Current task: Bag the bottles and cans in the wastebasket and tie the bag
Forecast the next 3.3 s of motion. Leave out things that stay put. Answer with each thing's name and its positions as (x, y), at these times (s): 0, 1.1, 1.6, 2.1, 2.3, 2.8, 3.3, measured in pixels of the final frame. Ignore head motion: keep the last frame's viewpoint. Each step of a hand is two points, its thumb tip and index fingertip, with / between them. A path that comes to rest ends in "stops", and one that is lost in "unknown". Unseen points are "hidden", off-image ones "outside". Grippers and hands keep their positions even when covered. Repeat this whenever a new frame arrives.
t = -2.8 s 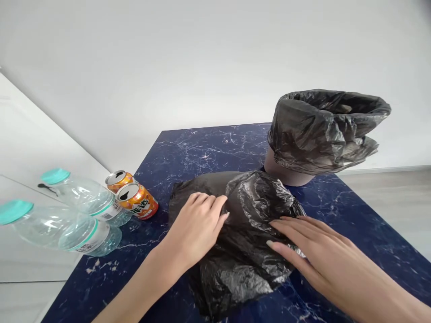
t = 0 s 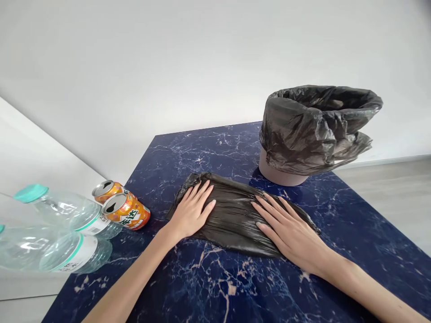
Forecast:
spare black plastic bag: (239, 215) (240, 226) (249, 269) (293, 251) (310, 244) (307, 230) (323, 223)
left hand: (215, 204)/(215, 186) (195, 239)/(200, 222) (178, 301)/(206, 280) (211, 300)/(222, 269) (280, 287)/(283, 242) (275, 254)/(282, 232) (216, 227)/(224, 225)
right hand: (260, 228)/(252, 202) (277, 238)/(263, 213) outside unknown

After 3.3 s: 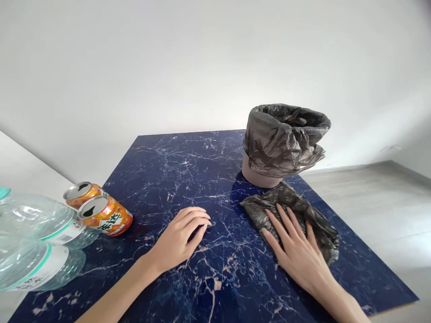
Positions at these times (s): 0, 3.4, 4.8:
left hand: (203, 228)/(211, 226) (203, 233)/(207, 237) (204, 229)/(207, 231)
right hand: (266, 234)/(267, 210) (244, 257)/(242, 291) (221, 210)/(227, 229)

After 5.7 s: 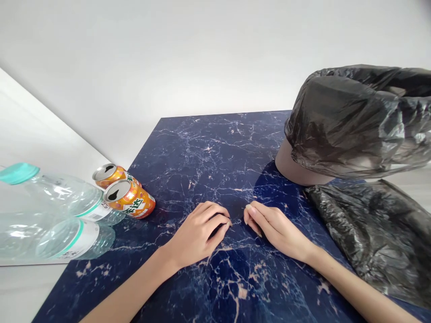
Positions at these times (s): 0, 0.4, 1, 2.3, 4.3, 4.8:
black bin liner: (362, 121) (362, 121) (362, 121) (362, 121) (362, 121) (348, 122)
right hand: (248, 207)/(249, 227) (246, 207)/(247, 227) (244, 210)/(238, 215) unknown

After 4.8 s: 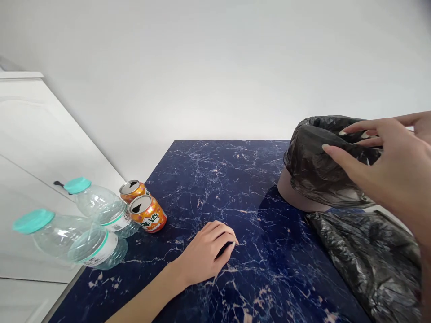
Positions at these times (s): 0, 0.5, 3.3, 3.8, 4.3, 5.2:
small mauve wastebasket: (330, 169) (316, 170) (256, 214) stops
black bin liner: (337, 160) (322, 160) (258, 212) stops
clear bottle with teal cap: (73, 238) (73, 238) hidden hidden hidden (247, 201)
right hand: (329, 150)/(344, 133) (315, 154)/(313, 149) (339, 233)/(314, 202) (354, 221)/(409, 259) (326, 151)/(293, 137) (306, 164)/(271, 160)

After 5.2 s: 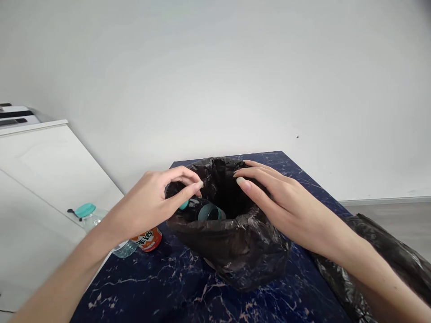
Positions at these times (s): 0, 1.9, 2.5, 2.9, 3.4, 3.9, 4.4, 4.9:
clear bottle with teal cap: (102, 226) (139, 189) (216, 203) (214, 210) stops
orange soda can: (149, 239) (149, 239) (149, 239) (149, 239) (149, 239) (149, 239) (144, 247) (102, 181)
left hand: (202, 183)/(201, 185) (108, 201)/(128, 163) (233, 211)/(235, 183) (192, 203)/(196, 193) (193, 215)/(202, 208) (143, 209)/(132, 198) (157, 243)/(154, 222) (119, 187)/(76, 147)
right hand: (238, 185)/(231, 180) (242, 189)/(232, 196) (245, 188)/(235, 193) (243, 190)/(232, 187) (228, 220)/(215, 198) (229, 216)/(216, 192) (233, 223)/(218, 196) (254, 199)/(229, 181)

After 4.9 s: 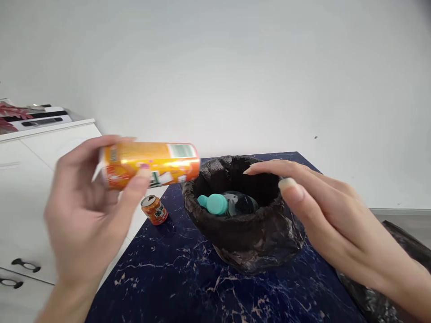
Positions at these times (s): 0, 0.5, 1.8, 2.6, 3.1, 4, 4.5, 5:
black bin liner: (241, 217) (241, 217) (241, 217) (241, 217) (241, 217) (232, 204) (234, 191) (233, 182)
orange soda can: (152, 165) (212, 186) stops
orange soda can: (155, 210) hidden (145, 163) (243, 168) (238, 179) stops
left hand: (155, 174)/(124, 139) (216, 161)/(210, 151) (151, 163)/(128, 150) (264, 177)/(255, 144) (185, 142)/(190, 144) (192, 158)/(189, 151) (175, 152)/(169, 140) (147, 151)/(125, 140)
right hand: (277, 189)/(251, 173) (303, 168)/(267, 163) (275, 181)/(254, 167) (324, 146)/(295, 137) (292, 149)/(282, 154) (275, 161)/(272, 153) (308, 139)/(315, 130) (342, 134)/(367, 111)

